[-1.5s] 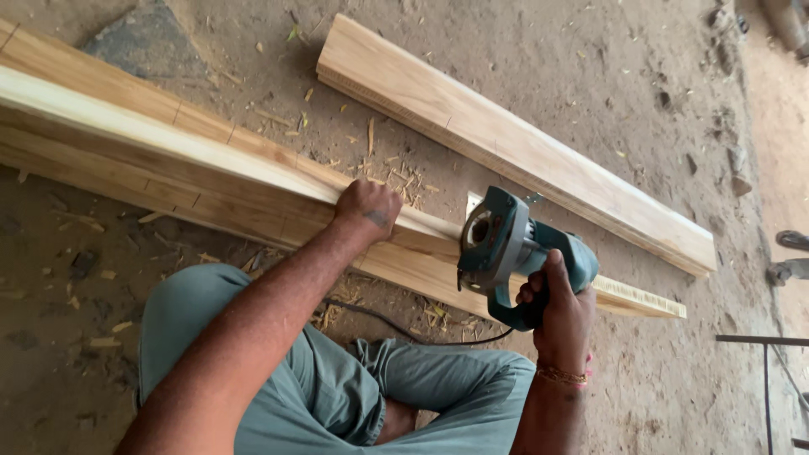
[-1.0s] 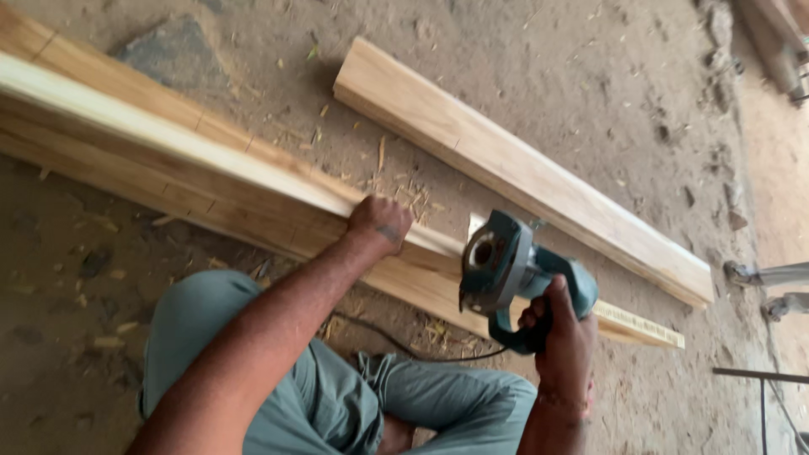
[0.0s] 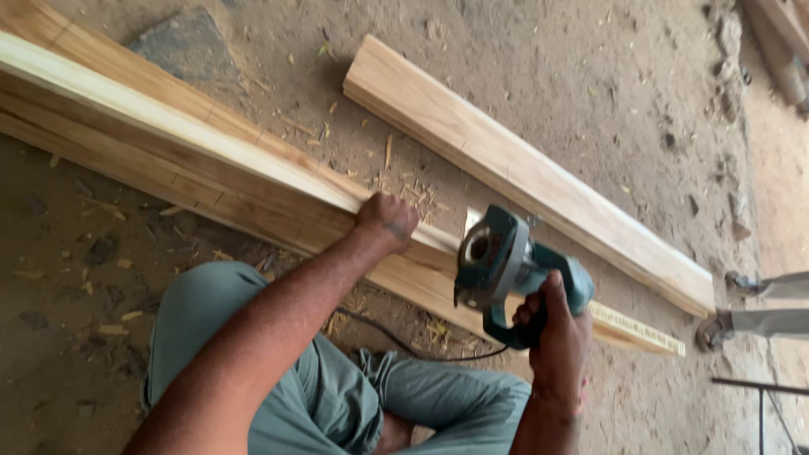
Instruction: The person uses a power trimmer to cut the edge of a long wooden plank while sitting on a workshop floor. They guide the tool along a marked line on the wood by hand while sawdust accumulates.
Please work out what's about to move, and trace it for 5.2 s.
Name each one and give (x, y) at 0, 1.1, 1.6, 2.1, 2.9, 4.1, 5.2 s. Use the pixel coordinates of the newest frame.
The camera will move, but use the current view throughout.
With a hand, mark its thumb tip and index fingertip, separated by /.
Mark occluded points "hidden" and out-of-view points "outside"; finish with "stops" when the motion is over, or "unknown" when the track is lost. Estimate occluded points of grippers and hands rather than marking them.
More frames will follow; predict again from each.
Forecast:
left hand: (395, 230)/(384, 227) (396, 235)/(387, 231) (397, 244)/(393, 234) (359, 232)/(353, 224) (324, 224)/(312, 205) (332, 217)/(324, 198) (336, 216)/(321, 195)
right hand: (555, 273)/(544, 286) (540, 269)/(530, 284) (546, 272)/(534, 285) (537, 268)/(527, 280) (529, 264)/(520, 279) (527, 256)/(516, 268) (511, 245)/(501, 260)

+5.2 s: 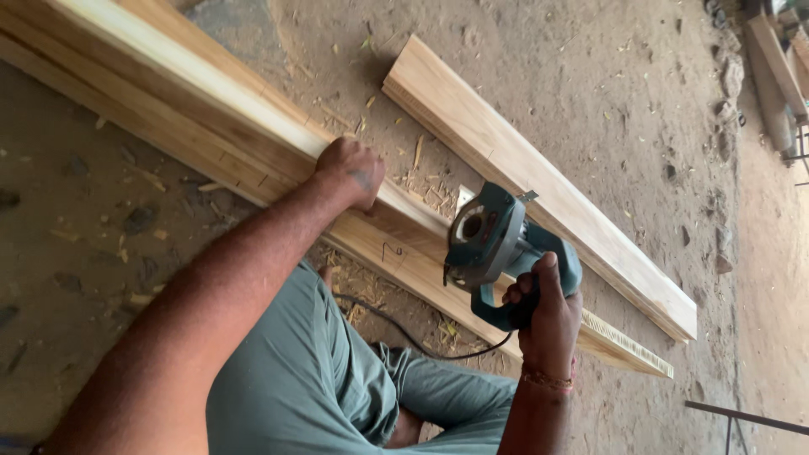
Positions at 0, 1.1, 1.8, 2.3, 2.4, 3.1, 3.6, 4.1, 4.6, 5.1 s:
left hand: (371, 210)/(359, 186) (376, 210)/(367, 186) (377, 219)/(371, 189) (379, 226)/(374, 190) (378, 223)/(374, 191) (373, 226)/(364, 191) (374, 223)/(370, 187) (377, 223)/(369, 186) (341, 188)/(327, 159) (317, 177)/(297, 139)
right hand: (552, 266)/(538, 279) (556, 269)/(540, 278) (551, 264)/(537, 275) (541, 260)/(529, 272) (544, 261)/(531, 270) (539, 259)/(525, 273) (534, 252)/(520, 261) (529, 248)/(514, 262) (536, 249)/(518, 260) (526, 246)/(510, 260)

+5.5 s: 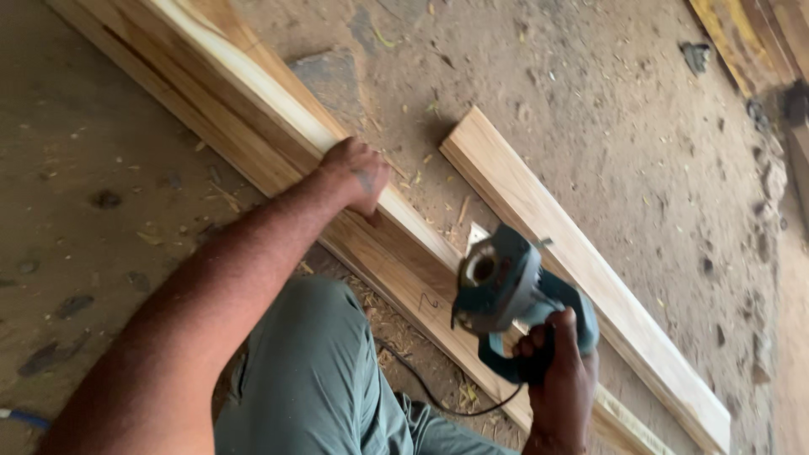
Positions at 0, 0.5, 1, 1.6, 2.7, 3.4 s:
left hand: (373, 217)/(356, 172) (378, 224)/(364, 174) (375, 207)/(361, 183) (378, 234)/(363, 185) (376, 236)/(365, 190) (378, 241)/(365, 193)
right hand: (572, 296)/(553, 302) (572, 292)/(554, 300) (570, 296)/(551, 304) (561, 294)/(544, 301) (555, 281)/(538, 293) (544, 271)/(528, 281)

